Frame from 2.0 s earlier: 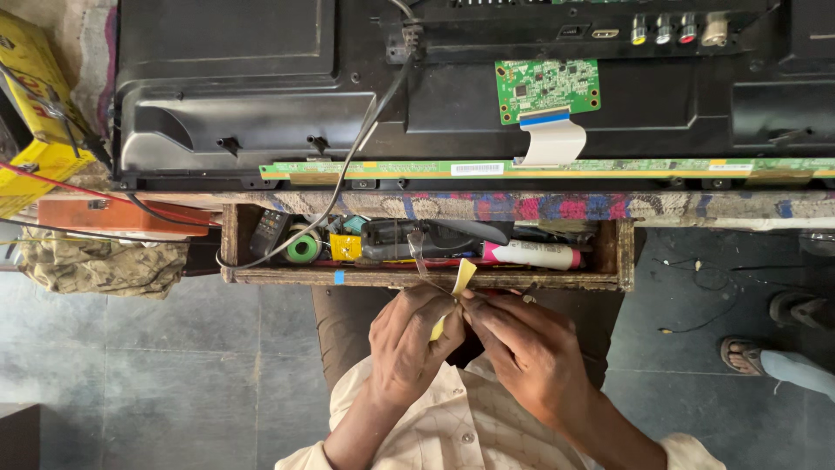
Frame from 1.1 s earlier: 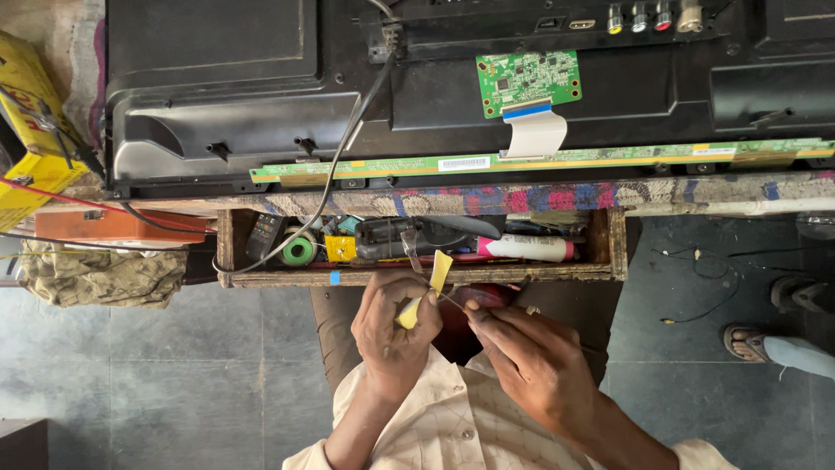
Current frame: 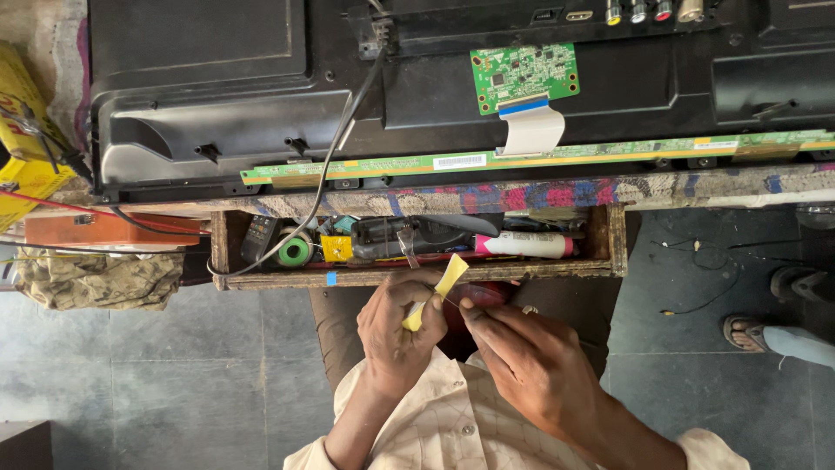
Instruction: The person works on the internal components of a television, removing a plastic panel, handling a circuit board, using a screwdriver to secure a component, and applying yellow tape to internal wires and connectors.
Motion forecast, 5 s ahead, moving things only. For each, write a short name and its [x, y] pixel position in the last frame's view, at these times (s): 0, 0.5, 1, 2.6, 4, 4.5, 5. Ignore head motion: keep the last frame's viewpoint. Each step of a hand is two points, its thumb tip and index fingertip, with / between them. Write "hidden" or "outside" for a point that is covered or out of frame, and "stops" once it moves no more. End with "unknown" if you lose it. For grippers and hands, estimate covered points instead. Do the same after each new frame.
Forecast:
yellow tape roll: [415, 316] [422, 319] [430, 324] [383, 269] hidden hidden hidden
short piece of yellow tape: [451, 274] [462, 279] [468, 280] [570, 256] hidden hidden [749, 67]
left hand: [441, 291]/[426, 291] [447, 297]/[431, 295] [455, 300]/[437, 298] [401, 270]/[390, 255] unknown
right hand: [476, 336]/[467, 308] [480, 341]/[471, 311] [467, 330]/[462, 305] [587, 267]/[596, 253] unknown

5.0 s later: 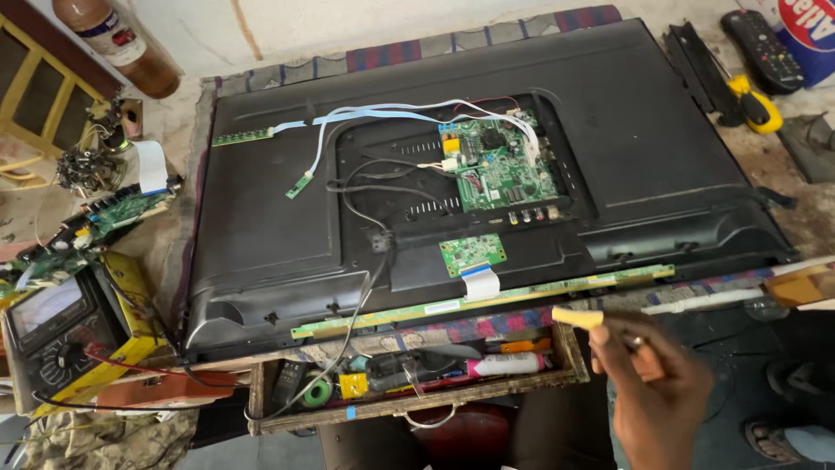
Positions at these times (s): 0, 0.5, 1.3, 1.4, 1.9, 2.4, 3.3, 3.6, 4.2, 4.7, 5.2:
short piece of yellow tape: [577, 317] [540, 274] [523, 278] [524, 278] [502, 282] [504, 290] [512, 287] hidden hidden hidden [498, 291]
small green circuit board: [472, 253] [484, 262] [476, 270] [475, 268] [479, 270] [480, 277] [484, 278] [490, 274] [490, 277] [484, 274] [482, 274]
right hand: [601, 329]/[596, 323] [575, 303]/[560, 287] [578, 316]/[547, 296] [584, 319]/[547, 296] [560, 307]/[522, 296] [529, 305]/[516, 302] [529, 296]/[522, 297] [520, 293]/[515, 302] [517, 295]/[513, 298] [508, 298]/[513, 298] [508, 309]/[508, 290]

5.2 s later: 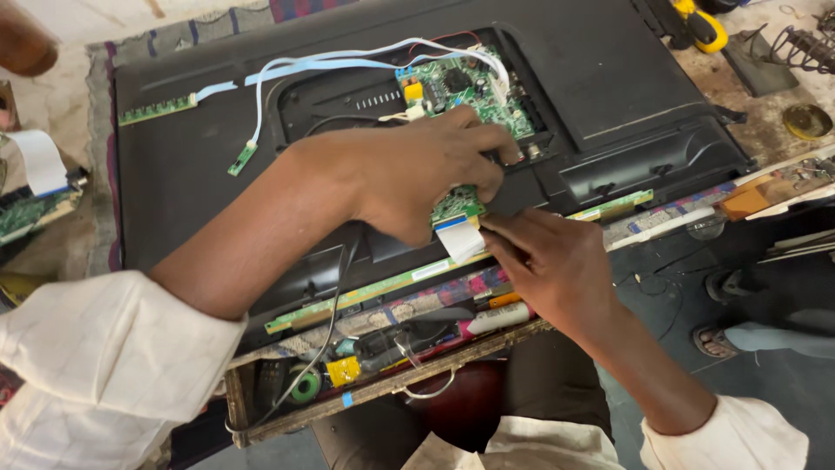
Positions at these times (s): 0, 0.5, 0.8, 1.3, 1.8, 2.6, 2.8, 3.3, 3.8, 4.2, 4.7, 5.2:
small green circuit board: [457, 205] [452, 211] [446, 211] [459, 211] [463, 211] [459, 203] [459, 202] [461, 204] [454, 204] [437, 212] stops
left hand: [411, 235]/[474, 207] [407, 236]/[477, 206] [404, 235]/[479, 202] [408, 243]/[463, 211] [409, 244]/[463, 212] [414, 238]/[466, 208] [413, 235]/[464, 211] [414, 235]/[467, 208] [423, 238]/[477, 202] [407, 281]/[416, 249] [440, 288]/[411, 235] [449, 292]/[415, 240]
right hand: [488, 239]/[485, 218] [502, 253]/[479, 232] [500, 251]/[482, 231] [492, 244]/[482, 238] [502, 242]/[482, 232] [497, 242]/[484, 231] [508, 243]/[489, 230] [496, 257]/[488, 242] [502, 255]/[487, 237] [502, 259]/[478, 234] [495, 261]/[468, 231] [497, 267]/[474, 242]

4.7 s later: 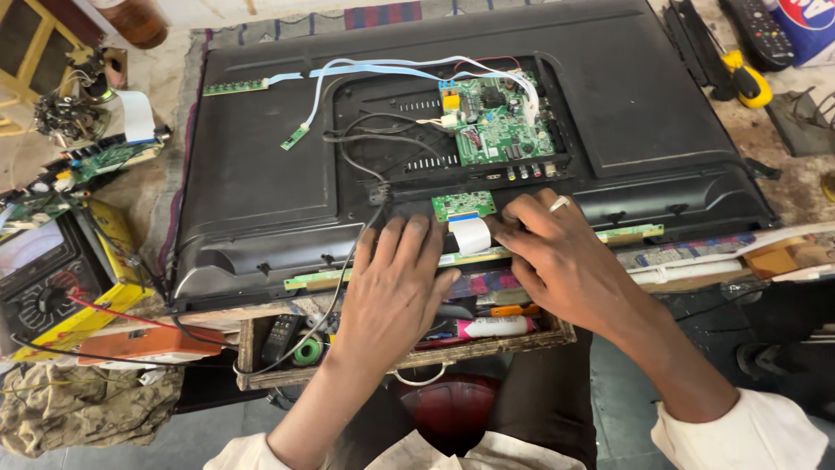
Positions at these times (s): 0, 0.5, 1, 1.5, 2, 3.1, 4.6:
small green circuit board: [463, 205] [463, 205] [463, 205] [463, 205] [463, 205] [488, 216] [465, 229]
white ribbon cable with blue end: [470, 234] [470, 234] [470, 234] [470, 234] hidden hidden [475, 258]
left hand: [457, 275]/[440, 222] [466, 281]/[443, 229] [451, 270]/[447, 233] [464, 258]/[462, 233] [506, 237]/[500, 221] [499, 227]/[492, 221] [454, 260]/[457, 240]
right hand: [515, 262]/[494, 229] [516, 267]/[497, 240] [518, 249]/[511, 227] [516, 239]/[516, 222] [569, 243]/[567, 229] [552, 240]/[553, 223] [489, 248]/[484, 236]

